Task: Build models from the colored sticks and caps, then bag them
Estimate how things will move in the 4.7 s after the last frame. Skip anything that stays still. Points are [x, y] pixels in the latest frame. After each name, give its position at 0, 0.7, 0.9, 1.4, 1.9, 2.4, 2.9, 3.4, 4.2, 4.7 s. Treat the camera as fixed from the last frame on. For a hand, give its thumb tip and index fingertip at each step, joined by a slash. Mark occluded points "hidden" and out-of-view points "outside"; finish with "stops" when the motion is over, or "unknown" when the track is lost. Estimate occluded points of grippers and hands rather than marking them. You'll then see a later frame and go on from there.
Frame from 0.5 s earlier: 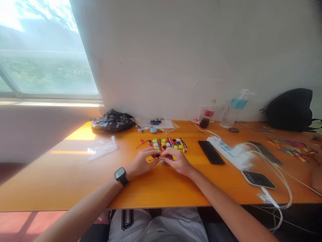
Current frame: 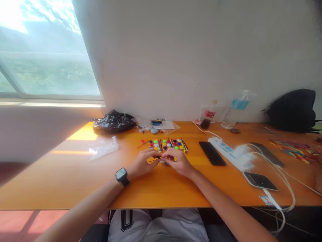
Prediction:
left hand: [160, 160]/[163, 157] [159, 160]/[160, 159] [160, 160]/[162, 158] [160, 157]/[160, 155] [158, 154]/[156, 151] [157, 153]/[155, 151] [159, 155]/[158, 153] [157, 154]/[156, 152] [161, 158]/[159, 154] [152, 148]/[153, 145]
right hand: [162, 158]/[162, 160] [164, 156]/[161, 158] [164, 155]/[162, 157] [166, 153]/[162, 149] [171, 152]/[164, 150] [175, 148]/[169, 158] [167, 155]/[161, 155] [175, 152]/[178, 169] [163, 156]/[162, 153] [164, 156]/[163, 150]

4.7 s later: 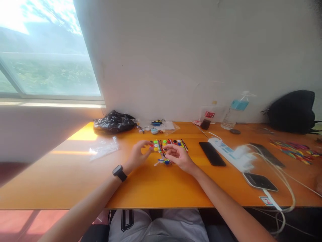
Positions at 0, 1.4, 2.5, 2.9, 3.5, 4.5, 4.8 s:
black stick-and-cap model: [164, 154] [161, 166] stops
red stick-and-cap model: hidden [142, 148] [162, 154] [163, 155] [169, 152] [165, 147] [168, 141]
left hand: [153, 148]/[153, 145] [139, 149]/[140, 154] [160, 157]/[162, 157] [160, 157]/[163, 157] [158, 154]/[161, 153] [158, 152]/[159, 151] [158, 151]/[159, 151]
right hand: [165, 156]/[163, 151] [162, 163]/[164, 166] [164, 155]/[163, 155] [163, 157]/[162, 157] [170, 149]/[173, 152] [169, 149]/[166, 145] [170, 147]/[170, 145]

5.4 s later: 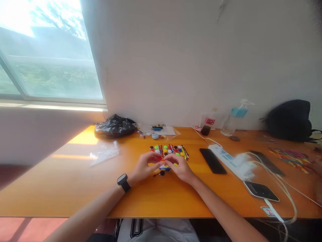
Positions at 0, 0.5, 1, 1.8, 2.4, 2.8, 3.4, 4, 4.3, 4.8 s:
black stick-and-cap model: [162, 173] [162, 173] [162, 173] [162, 173] [162, 173] [162, 173] [162, 173] [161, 173] [158, 172] [155, 171]
red stick-and-cap model: [163, 159] [162, 160] [161, 164] [160, 163] [161, 160] [153, 153] [151, 162] [154, 166] stops
green stick-and-cap model: [171, 166] [171, 166] [171, 166] [171, 166] [171, 166] [171, 166] [171, 166] [167, 168] [166, 168] [165, 170]
left hand: [163, 163]/[162, 158] [162, 163]/[163, 161] [162, 164]/[160, 161] [161, 164]/[160, 162] [161, 163]/[162, 159] [156, 157]/[155, 154] [157, 166]/[158, 165] [163, 179]/[165, 166] [164, 178]/[168, 167] [163, 174]/[169, 167]
right hand: [165, 161]/[164, 161] [165, 161]/[163, 162] [165, 161]/[164, 163] [165, 163]/[163, 165] [168, 158]/[166, 158] [170, 155]/[168, 155] [171, 158]/[171, 161] [167, 163]/[168, 167] stops

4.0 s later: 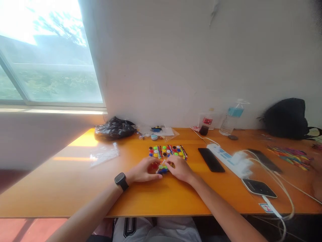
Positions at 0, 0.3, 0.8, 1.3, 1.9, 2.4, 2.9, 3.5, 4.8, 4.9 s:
black stick-and-cap model: [160, 172] [156, 172] [154, 171] [153, 170] [154, 171] stops
blue stick-and-cap model: [165, 171] [164, 172] [163, 171] [163, 171] [163, 172] [163, 172] [161, 172] [161, 172] [158, 172] [158, 172]

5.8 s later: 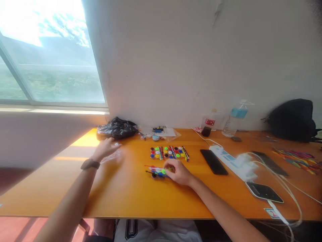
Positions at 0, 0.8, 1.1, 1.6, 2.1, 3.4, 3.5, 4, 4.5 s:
clear plastic bag: [111, 155] [119, 152] [130, 135] [153, 127] [160, 125] [163, 129] [163, 129] [150, 126] [153, 127]
left hand: [120, 145]/[116, 141] [131, 145]/[127, 146] [144, 135]/[143, 137] [153, 117]/[156, 120] [163, 136]/[160, 111] [166, 136]/[170, 119] [165, 136]/[170, 118] [153, 133]/[153, 119] [155, 134]/[154, 120]
right hand: [166, 170]/[166, 171] [165, 165]/[166, 165] [158, 153]/[159, 145] [155, 121]/[155, 117] [164, 121]/[163, 116] [166, 117]/[166, 110] [165, 118]/[165, 111] [158, 137]/[158, 136] [148, 169]/[147, 166]

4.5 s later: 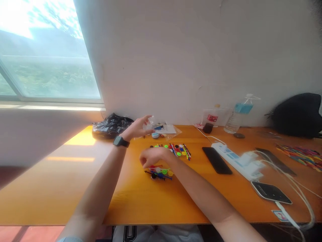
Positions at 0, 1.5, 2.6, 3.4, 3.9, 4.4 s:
red stick-and-cap model: [152, 168] [159, 120] [160, 123] [159, 125] [166, 123] [168, 130]
clear plastic bag: [153, 125] [156, 125] [160, 127] [160, 127] [164, 127] [163, 130]
left hand: [155, 131]/[153, 117] [154, 132]/[155, 118] [160, 130]/[163, 116] [158, 127]/[163, 112] [163, 135]/[164, 119] [165, 127]/[165, 120]
right hand: [147, 169]/[147, 166] [163, 122]/[161, 124] [166, 119]/[161, 119] [163, 119]/[159, 119] [167, 119]/[162, 118] [169, 126]/[163, 127]

